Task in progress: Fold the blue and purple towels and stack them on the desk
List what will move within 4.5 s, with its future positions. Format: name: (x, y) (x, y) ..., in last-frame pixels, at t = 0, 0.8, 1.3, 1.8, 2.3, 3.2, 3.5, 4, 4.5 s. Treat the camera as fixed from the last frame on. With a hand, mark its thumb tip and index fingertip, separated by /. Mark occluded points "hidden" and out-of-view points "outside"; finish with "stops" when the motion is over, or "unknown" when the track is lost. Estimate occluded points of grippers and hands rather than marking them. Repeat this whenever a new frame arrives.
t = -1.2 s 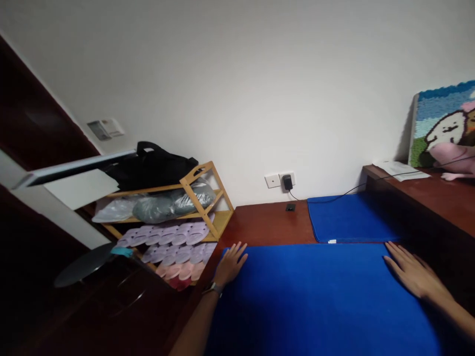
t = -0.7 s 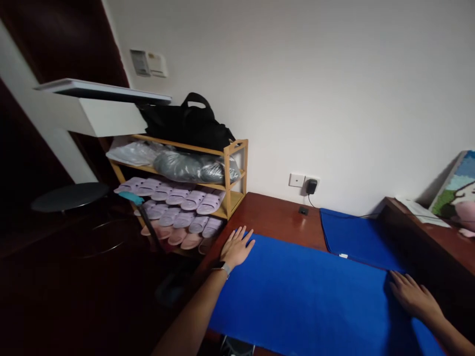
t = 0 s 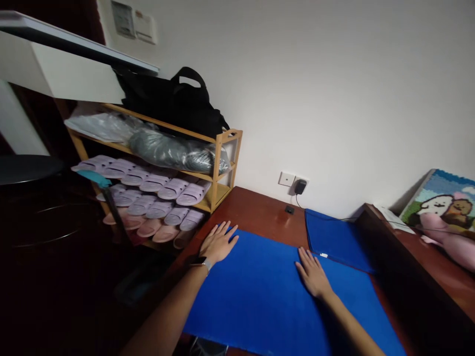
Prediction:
blue towel: (286, 295) (286, 295) (286, 295) (286, 295) (286, 295) (286, 295) (286, 295) (279, 271) (272, 275)
left hand: (237, 237)/(236, 226) (238, 236)/(236, 225) (238, 238)/(237, 227) (236, 239)/(236, 228) (236, 237)/(235, 225) outside outside outside outside
right hand: (296, 263)/(299, 250) (364, 283)/(362, 271) (363, 291)/(361, 268) (254, 258)/(259, 242) (353, 284)/(352, 272) (370, 280)/(362, 268) (371, 279)/(363, 267) (370, 276)/(363, 266) (369, 269)/(363, 269)

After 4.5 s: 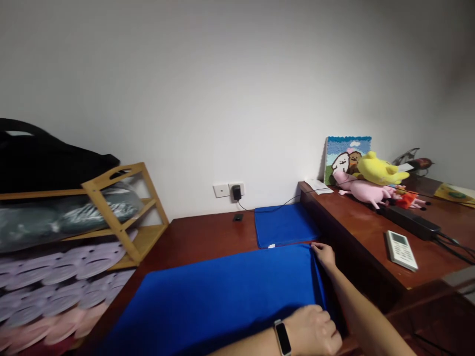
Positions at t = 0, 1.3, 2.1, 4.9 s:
blue towel: (230, 297) (188, 338) outside outside
left hand: (335, 334)/(327, 339) outside outside outside/(4, 342)
right hand: (311, 241)/(309, 243) (171, 261)/(168, 262) (148, 290)/(143, 291) unknown

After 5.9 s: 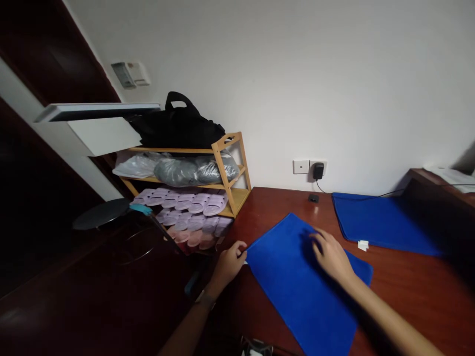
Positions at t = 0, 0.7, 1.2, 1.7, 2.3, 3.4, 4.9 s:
blue towel: (304, 280) (308, 295) (301, 290) stops
left hand: (244, 252)/(247, 248) (231, 308)/(241, 303) (297, 265)/(302, 259) (320, 251)/(314, 236) (280, 238)/(278, 226) (280, 240)/(276, 228) (265, 257)/(260, 241)
right hand: (314, 243)/(308, 237) (342, 267)/(336, 249) (334, 250)/(337, 237) (335, 253)/(338, 240) (329, 249)/(331, 235) (330, 250)/(334, 237) (331, 264)/(335, 249)

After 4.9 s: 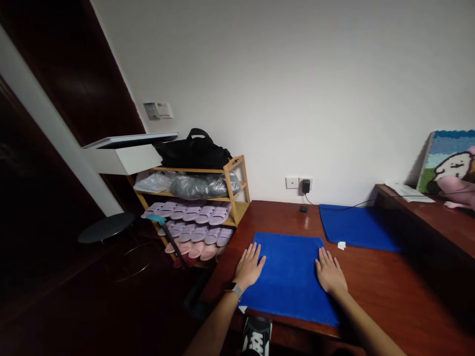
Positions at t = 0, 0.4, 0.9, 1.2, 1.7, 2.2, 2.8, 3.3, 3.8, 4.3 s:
left hand: (265, 256)/(259, 244) (262, 255)/(260, 243) (318, 280)/(314, 260) (289, 285)/(283, 264) (259, 279)/(253, 262) (287, 279)/(283, 258) (273, 290)/(268, 267) (260, 291)/(255, 269) (323, 276)/(317, 259) (265, 264)/(257, 250)
right hand: (316, 259)/(320, 248) (320, 275)/(324, 262) (322, 284)/(325, 268) (321, 285)/(325, 269) (321, 296)/(326, 277) (321, 299)/(326, 281) (322, 303)/(327, 284) (320, 277)/(323, 263) stops

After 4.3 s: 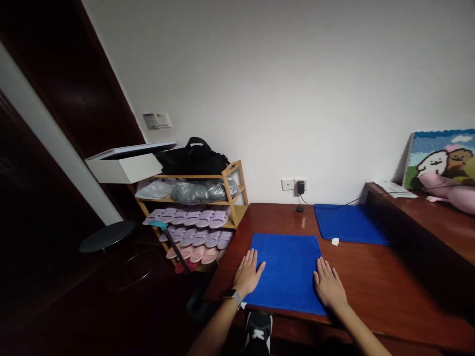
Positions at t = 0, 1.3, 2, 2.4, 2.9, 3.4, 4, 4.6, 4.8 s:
left hand: (264, 263)/(256, 250) (265, 245)/(258, 236) (260, 245)/(257, 237) (297, 243)/(295, 235) (267, 237)/(265, 232) (264, 240)/(261, 233) (309, 250)/(306, 239) (270, 245)/(261, 236) (270, 245)/(262, 236)

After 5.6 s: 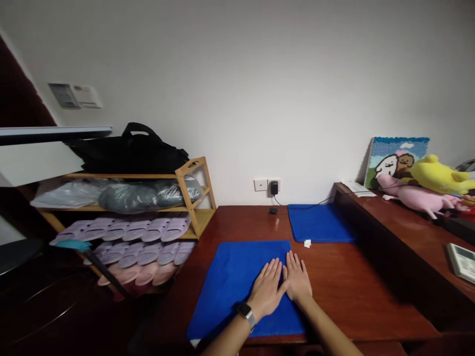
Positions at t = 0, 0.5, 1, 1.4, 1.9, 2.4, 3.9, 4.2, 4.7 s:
blue towel: (249, 284) (249, 284) (249, 284) (249, 284) (249, 284) (225, 305) (331, 270) (330, 268) (327, 269)
blue towel: (319, 222) (319, 222) (319, 222) (323, 236) (336, 282) (338, 285) hidden hidden hidden
left hand: (286, 282)/(284, 261) (224, 279)/(215, 264) (205, 287)/(211, 277) (187, 296)/(199, 286) (172, 353)/(180, 321) outside/(152, 337) (295, 309)/(296, 313) (294, 313)/(296, 317) (326, 307)/(328, 278)
right hand: (285, 267)/(287, 254) (284, 266)/(288, 253) (305, 238)/(303, 230) (301, 265)/(301, 251) (295, 331)/(298, 299) (278, 343)/(267, 339) (388, 308)/(374, 303) (389, 308)/(380, 305) (353, 285)/(353, 267)

